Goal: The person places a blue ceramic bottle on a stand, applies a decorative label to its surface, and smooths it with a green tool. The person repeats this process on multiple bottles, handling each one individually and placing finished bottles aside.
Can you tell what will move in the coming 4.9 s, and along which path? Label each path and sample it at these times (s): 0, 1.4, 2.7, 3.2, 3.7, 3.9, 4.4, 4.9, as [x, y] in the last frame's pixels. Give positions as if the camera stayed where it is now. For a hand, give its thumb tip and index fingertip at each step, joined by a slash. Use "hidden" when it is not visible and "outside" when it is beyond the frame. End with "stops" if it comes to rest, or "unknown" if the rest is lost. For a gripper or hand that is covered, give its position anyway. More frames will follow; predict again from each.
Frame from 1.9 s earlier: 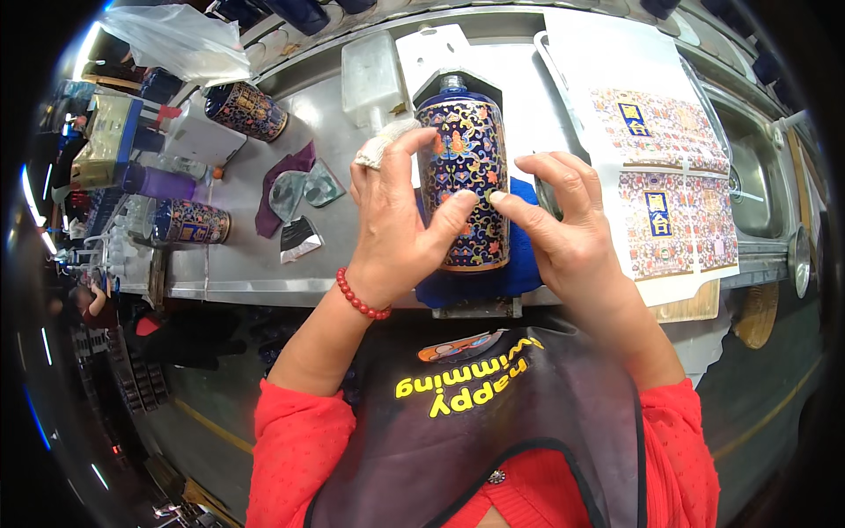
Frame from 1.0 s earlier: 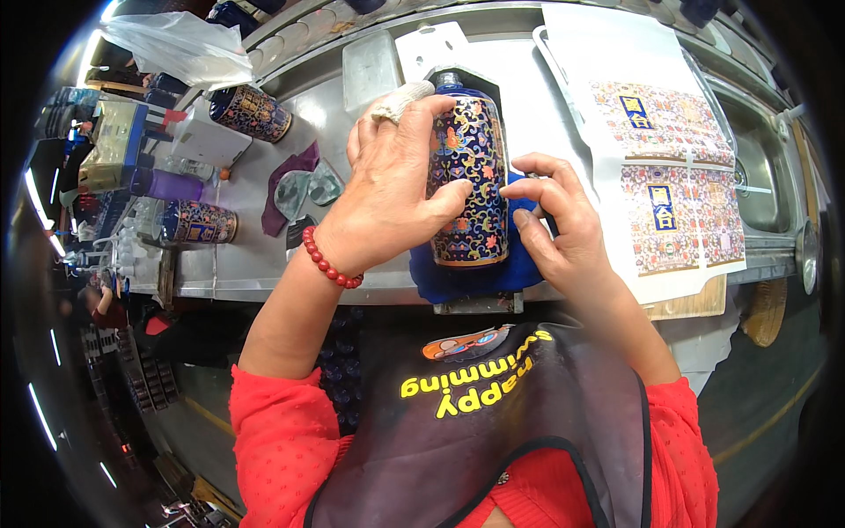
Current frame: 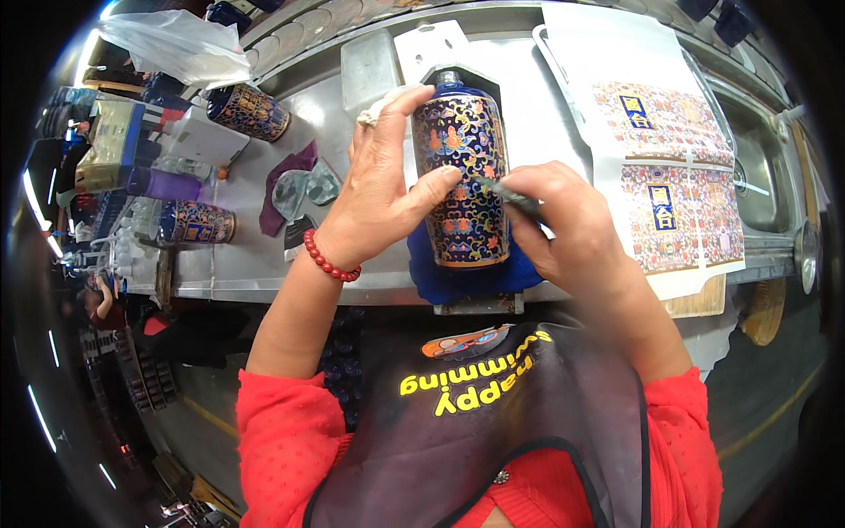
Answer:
blue patterned ceramic bottle: [462, 174] [416, 195] [499, 234] [361, 449] [263, 431] [265, 433] [341, 352] [352, 348]
dark green scraper: [515, 199] [556, 215] hidden hidden [291, 351] hidden hidden hidden
left hand: [453, 177]/[429, 91] [467, 255]/[463, 193] [355, 114]/[401, 114] [254, 301]/[272, 260] [209, 462]/[209, 453] [282, 393]/[273, 396] [369, 330]/[363, 333] [377, 328]/[373, 329]
right hand: [515, 208]/[505, 177] [548, 212]/[550, 195] [503, 281]/[521, 232] [493, 334]/[466, 265] [300, 357]/[252, 338] [290, 303]/[255, 306] [317, 277]/[291, 282] [312, 282]/[292, 279]

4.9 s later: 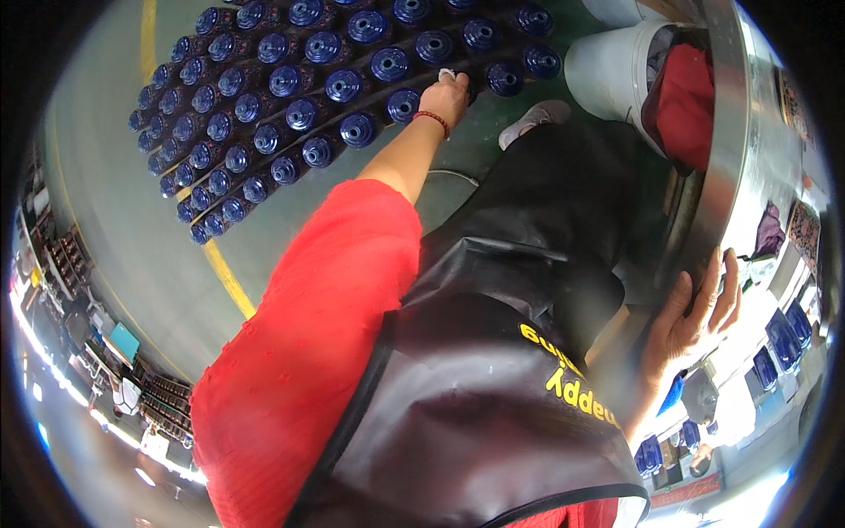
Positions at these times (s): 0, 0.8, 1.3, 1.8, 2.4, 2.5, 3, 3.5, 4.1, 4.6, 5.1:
blue patterned ceramic bottle: [304, 114] [307, 113] [262, 173] [423, 320] [463, 353] [466, 349] [458, 355] [468, 342] [467, 334] [474, 332] [475, 319]
dark green scraper: hidden hidden hidden [523, 285] [533, 345] [535, 349] [531, 365] [534, 363] [533, 367] [535, 372] [541, 363]
left hand: [464, 92]/[459, 85] [312, 109]/[299, 102] [245, 192]/[231, 183] [279, 316]/[258, 267] [326, 274]/[336, 211] [312, 245]/[333, 195] [324, 251]/[339, 204] [339, 260]/[350, 199] [337, 227]/[355, 203] [321, 200]/[356, 181] [302, 220]/[322, 175]
right hand: [693, 271]/[715, 247] [700, 268]/[720, 243] [544, 256]/[542, 210] [505, 306]/[498, 247] [540, 347]/[518, 282] [542, 352]/[522, 285] [544, 369]/[517, 299] [540, 370]/[521, 302] [542, 372]/[519, 306] [543, 377]/[523, 310] [533, 369]/[539, 311]

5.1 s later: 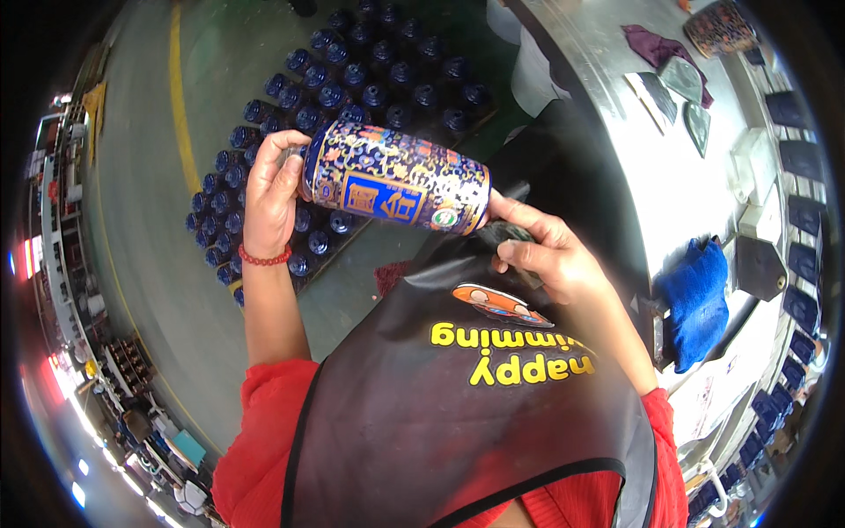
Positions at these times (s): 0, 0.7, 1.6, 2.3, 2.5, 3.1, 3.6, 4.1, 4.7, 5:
blue patterned ceramic bottle: [396, 178] [298, 189] [325, 197] stops
blue patterned ceramic bottle: [332, 218] [332, 218] [349, 221] [346, 225] [331, 228] [377, 205] [381, 202] [387, 206] stops
dark green scraper: [510, 246] [504, 196] [522, 200] [510, 203] [477, 209] [480, 223] [495, 231] [504, 259] [507, 259] [504, 249]
left hand: [294, 147]/[305, 136] [296, 186]/[284, 185] [339, 213]/[326, 212] [346, 227]/[335, 223] [320, 236]/[310, 233] [289, 232]/[283, 211] [283, 203]/[287, 191] [290, 185]/[299, 175] stops
right hand: [503, 252]/[476, 194] [497, 181]/[484, 150] [517, 183]/[508, 158] [504, 192]/[491, 168] [470, 198]/[451, 180] [473, 237]/[448, 206] [487, 248]/[461, 204] [498, 256]/[466, 216] [501, 265]/[471, 218] [502, 269]/[476, 217]

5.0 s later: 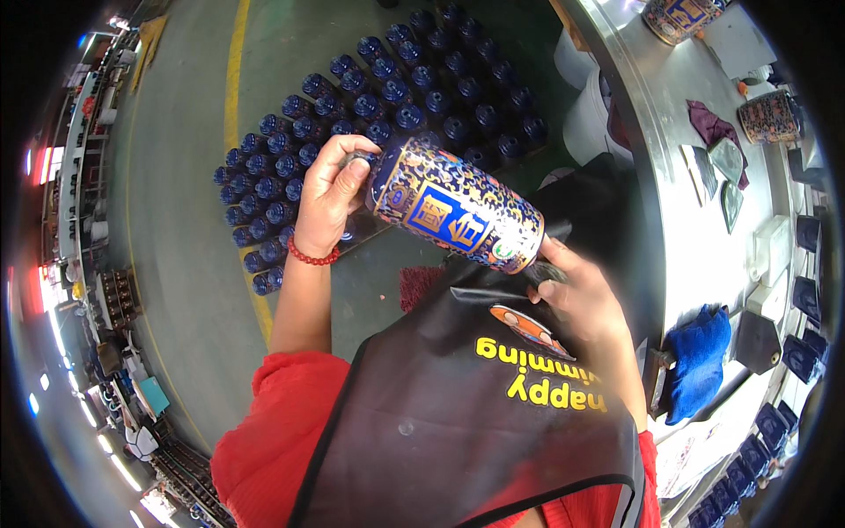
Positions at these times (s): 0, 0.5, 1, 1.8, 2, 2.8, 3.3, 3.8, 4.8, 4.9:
blue patterned ceramic bottle: [456, 206] [450, 212] [411, 209] [371, 221] stops
blue patterned ceramic bottle: [343, 228] [343, 228] [343, 228] [343, 228] [343, 228] [349, 230] [329, 234] [387, 194] [402, 225] [403, 225]
dark green scraper: [544, 276] [540, 288] [513, 265] [527, 249] [527, 246] [525, 241] [498, 234] [486, 229] [517, 286] [518, 287]
left hand: [363, 159]/[372, 149] [365, 155]/[373, 155] [344, 174]/[348, 173] [377, 222]/[365, 219] [381, 219]/[369, 218] [353, 230]/[340, 230] [323, 239]/[313, 236] [309, 205]/[307, 198] [339, 171]/[345, 173] [341, 170]/[346, 176]
right hand: [538, 293]/[524, 241] [542, 284]/[516, 240] [505, 251]/[477, 223] [525, 228]/[509, 206] [526, 225]/[511, 206] [523, 220]/[511, 205] [489, 218]/[474, 202] [478, 241]/[460, 204] [512, 271]/[482, 242] [512, 272]/[482, 243]

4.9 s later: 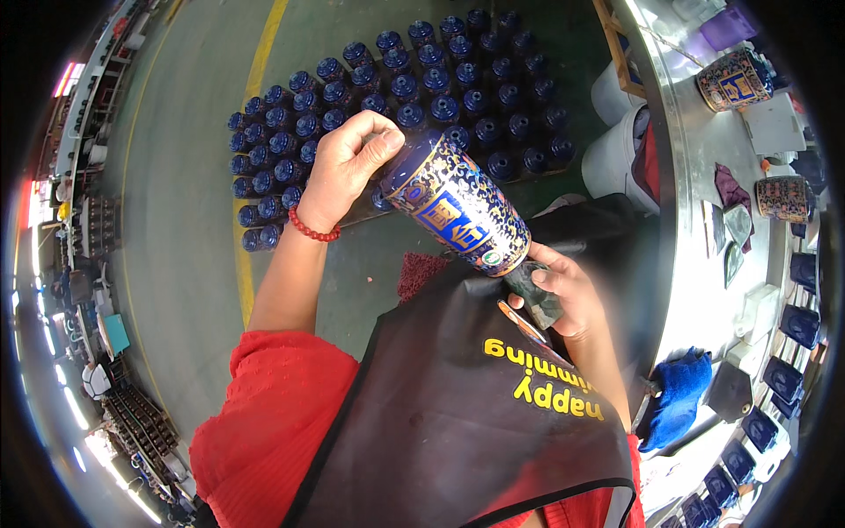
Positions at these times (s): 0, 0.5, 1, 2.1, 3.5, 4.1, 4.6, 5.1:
blue patterned ceramic bottle: [457, 205] [458, 205] [462, 208] [333, 203] hidden hidden hidden hidden
blue patterned ceramic bottle: hidden hidden hidden hidden hidden [493, 72] [538, 48] [567, 133]
dark green scraper: [535, 293] [534, 292] [534, 299] [532, 261] [600, 280] [602, 291] [581, 192] [583, 238]
left hand: [397, 134]/[396, 143] [400, 128]/[398, 141] [426, 130]/[411, 144] [335, 197]/[320, 197] [483, 75]/[483, 68] [502, 68]/[494, 63] [500, 18]/[501, 12] [537, 49]/[533, 49]
right hand: [534, 278]/[507, 244] [540, 275]/[507, 246] [536, 274]/[504, 254] [529, 232]/[513, 208] [606, 263]/[601, 248] [591, 285]/[594, 264] [575, 195]/[580, 166] [576, 243]/[572, 208]

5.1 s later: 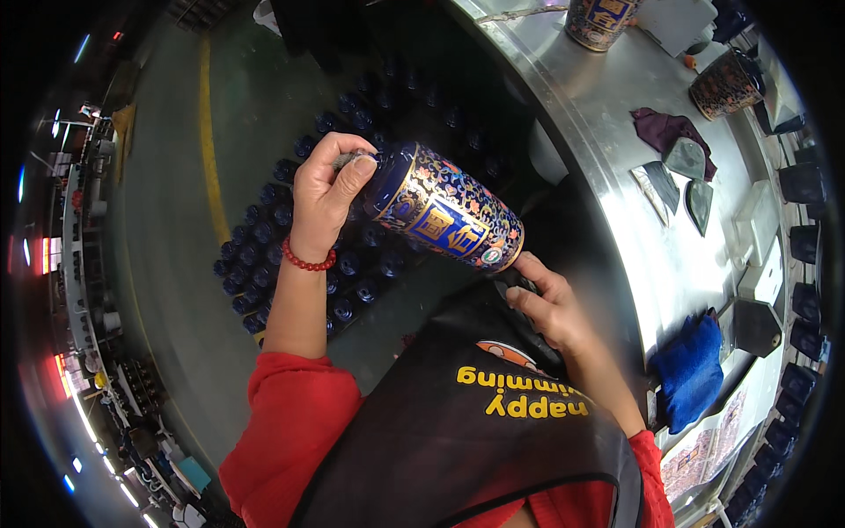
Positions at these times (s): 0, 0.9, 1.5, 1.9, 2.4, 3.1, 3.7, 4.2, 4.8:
blue patterned ceramic bottle: [445, 209] [471, 236] [477, 235] [469, 233] [455, 223] [453, 226] [451, 230] [426, 189] [388, 94]
dark green scraper: [516, 285] [537, 331] [543, 328] [548, 331] [543, 318] [540, 321] [537, 326] [522, 276] hidden
left hand: [369, 158]/[371, 151] [406, 163]/[413, 160] [405, 158]/[415, 155] [396, 153]/[407, 153] [370, 152]/[389, 152] [369, 150]/[384, 149] [367, 153]/[385, 154] [352, 127]/[359, 126] [385, 86]/[375, 83]
right hand: [510, 294]/[495, 262] [535, 332]/[516, 293] [541, 334]/[522, 302] [542, 318]/[520, 289] [536, 302]/[509, 266] [535, 305]/[507, 268] [541, 299]/[502, 274] [512, 254]/[493, 220] [586, 173]/[579, 127]

